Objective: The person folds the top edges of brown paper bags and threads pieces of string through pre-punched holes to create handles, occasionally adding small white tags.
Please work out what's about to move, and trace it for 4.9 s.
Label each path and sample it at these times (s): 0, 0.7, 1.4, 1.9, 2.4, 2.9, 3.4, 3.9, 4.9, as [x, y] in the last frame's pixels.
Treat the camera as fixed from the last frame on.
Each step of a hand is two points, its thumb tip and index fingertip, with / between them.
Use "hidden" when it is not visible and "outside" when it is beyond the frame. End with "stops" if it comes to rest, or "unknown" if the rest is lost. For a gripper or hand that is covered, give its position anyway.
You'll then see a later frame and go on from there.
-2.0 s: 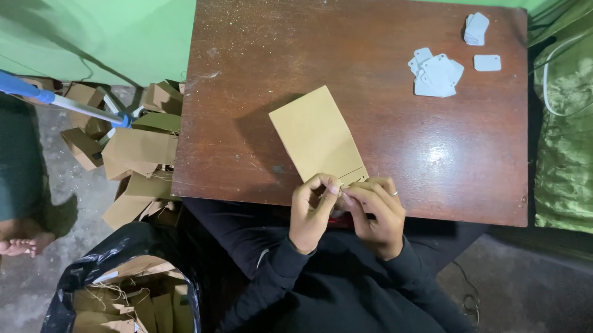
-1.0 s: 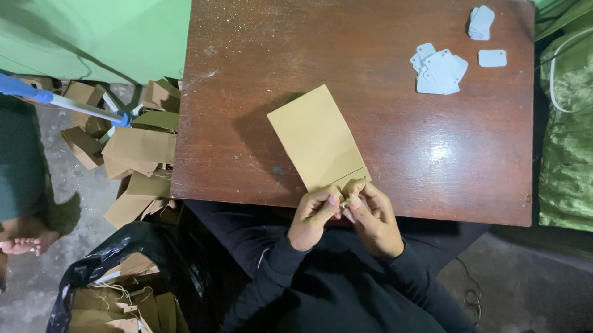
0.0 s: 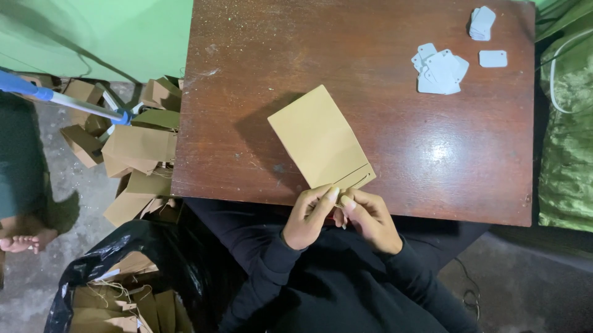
brown paper bag with string handles: [321, 140] [320, 140] [320, 144] [319, 149] [345, 142] [359, 139] [318, 140] [305, 142] [323, 138]
left hand: [341, 189]/[342, 218] [341, 189]/[340, 217] [283, 180]/[286, 204] [321, 210]/[294, 178] [316, 200]/[300, 171] [339, 219]/[321, 235] [333, 206]/[309, 205] [339, 212]/[326, 204] [330, 218]/[315, 214]
right hand: [343, 199]/[346, 220] [343, 200]/[343, 218] [330, 201]/[336, 194] [382, 193]/[380, 200] [374, 197]/[374, 205] [342, 210]/[342, 215] [356, 202]/[360, 214] [345, 208]/[342, 202] [323, 206]/[326, 209]

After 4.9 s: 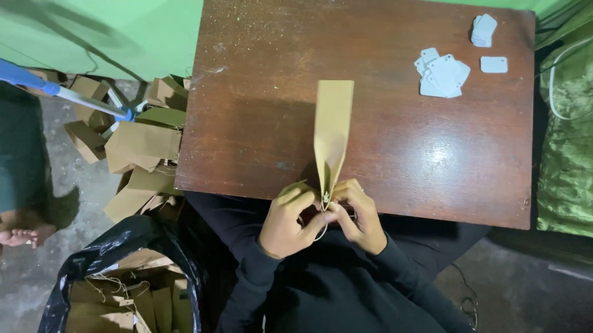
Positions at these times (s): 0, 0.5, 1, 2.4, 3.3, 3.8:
brown paper bag with string handles: [332, 137] [330, 136] [317, 135] [407, 158] [432, 117] [373, 130]
left hand: [336, 214]/[321, 211] [335, 213]/[321, 201] [327, 203]/[316, 210] [316, 201]/[315, 208] [317, 212]/[315, 232] [336, 224]/[336, 196]
right hand: [329, 203]/[331, 207] [331, 205]/[335, 210] [320, 221]/[324, 221] [353, 206]/[364, 180] [401, 175]/[399, 171] [364, 184]/[370, 182]

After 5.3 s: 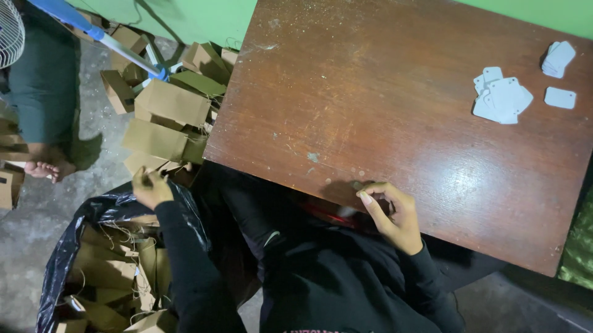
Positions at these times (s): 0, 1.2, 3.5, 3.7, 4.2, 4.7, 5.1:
brown paper bag with string handles and white tag: hidden hidden [211, 198] [317, 208] [390, 165] [402, 122] [385, 112]
left hand: [156, 171]/[147, 167] [173, 277]/[157, 270] [140, 202]/[157, 180] [267, 178]/[283, 153] [352, 162]/[357, 136] [400, 185]/[392, 172] [367, 168]/[368, 171]
right hand: [360, 195]/[359, 195] [369, 193]/[368, 194] [381, 193]/[375, 180] [425, 207]/[400, 159] [455, 201]/[466, 210] [409, 189]/[409, 188] [398, 177]/[399, 178]

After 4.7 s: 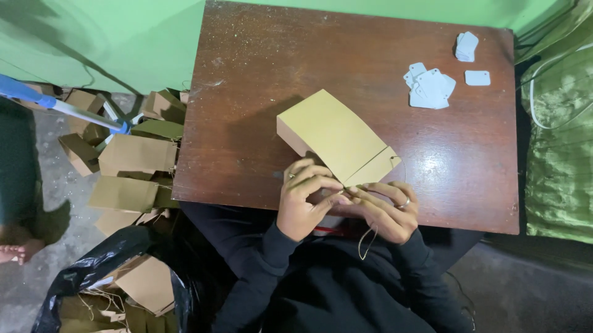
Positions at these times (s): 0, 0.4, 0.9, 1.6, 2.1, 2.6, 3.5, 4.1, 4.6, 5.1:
brown paper bag with string handles and white tag: [335, 141] [323, 133] [328, 136] [329, 139] [326, 140] stops
left hand: [349, 196]/[340, 186] [320, 186]/[321, 188] [328, 194]/[330, 197] [329, 199]/[331, 204] [344, 204]/[339, 202] [343, 204]/[338, 199] [340, 205]/[337, 202] [340, 205]/[338, 203] [338, 203]/[334, 205] [333, 204]/[325, 207]
right hand: [353, 199]/[354, 198] [350, 188]/[352, 189] [340, 211]/[343, 194] [336, 201]/[337, 201] [334, 203]/[342, 201] [347, 201]/[345, 193] [344, 204]/[348, 202] [342, 203]/[345, 202] [340, 203]/[342, 203] [330, 210]/[332, 196]

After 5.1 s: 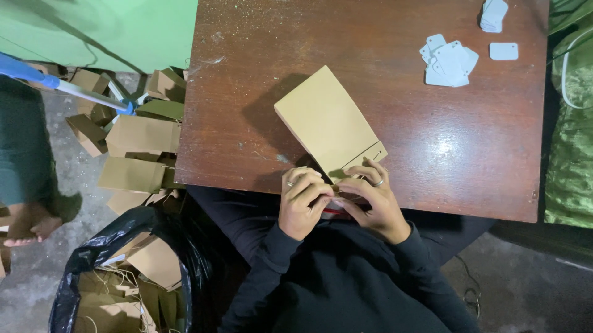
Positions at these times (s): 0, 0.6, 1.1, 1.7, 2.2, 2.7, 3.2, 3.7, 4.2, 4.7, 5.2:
left hand: [339, 193]/[330, 196] [336, 196]/[330, 199] [335, 191]/[329, 192] [336, 189]/[332, 193] [329, 191]/[333, 190] [326, 190]/[332, 191] [328, 189]/[330, 189] [333, 194]/[331, 191] [334, 186]/[332, 189] [334, 183]/[333, 188] [331, 180]/[330, 186]
right hand: [336, 198]/[338, 184] [334, 195]/[335, 196] [340, 194]/[337, 191] [342, 191]/[341, 189] [340, 191]/[341, 189] [339, 190]/[340, 188] [338, 190]/[339, 192] [339, 188]/[340, 191] [336, 193]/[339, 193] [336, 190]/[339, 188] [332, 197]/[339, 195]

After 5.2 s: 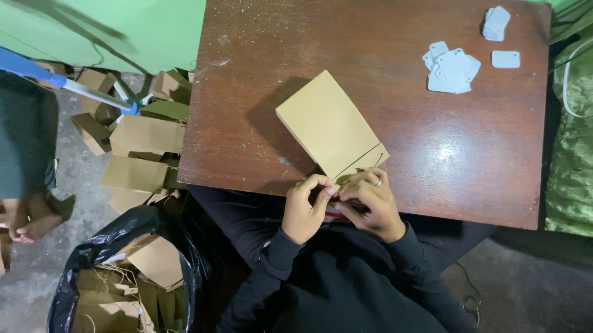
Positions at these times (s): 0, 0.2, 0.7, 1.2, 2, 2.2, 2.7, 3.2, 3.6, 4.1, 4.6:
brown paper bag with string handles and white tag: [331, 128] [331, 128] [332, 128] [332, 128] [328, 127] [329, 130] [335, 130] [331, 129] [327, 133] [342, 115] [343, 115]
left hand: [333, 184]/[332, 190] [333, 183]/[331, 189] [324, 181]/[320, 176] [337, 209]/[331, 194] [314, 182]/[316, 189] [313, 181]/[318, 189] [303, 176]/[307, 188] [349, 203]/[333, 178] [355, 189]/[340, 187] [343, 198]/[329, 204] [345, 194]/[329, 202]
right hand: [334, 200]/[341, 198] [333, 197]/[340, 188] [333, 194]/[335, 189] [330, 195]/[332, 193] [376, 203]/[388, 166] [352, 194]/[364, 167] [365, 178]/[358, 174] [363, 175]/[357, 173] [359, 184]/[355, 180] [356, 186]/[358, 181] [363, 180]/[360, 182]

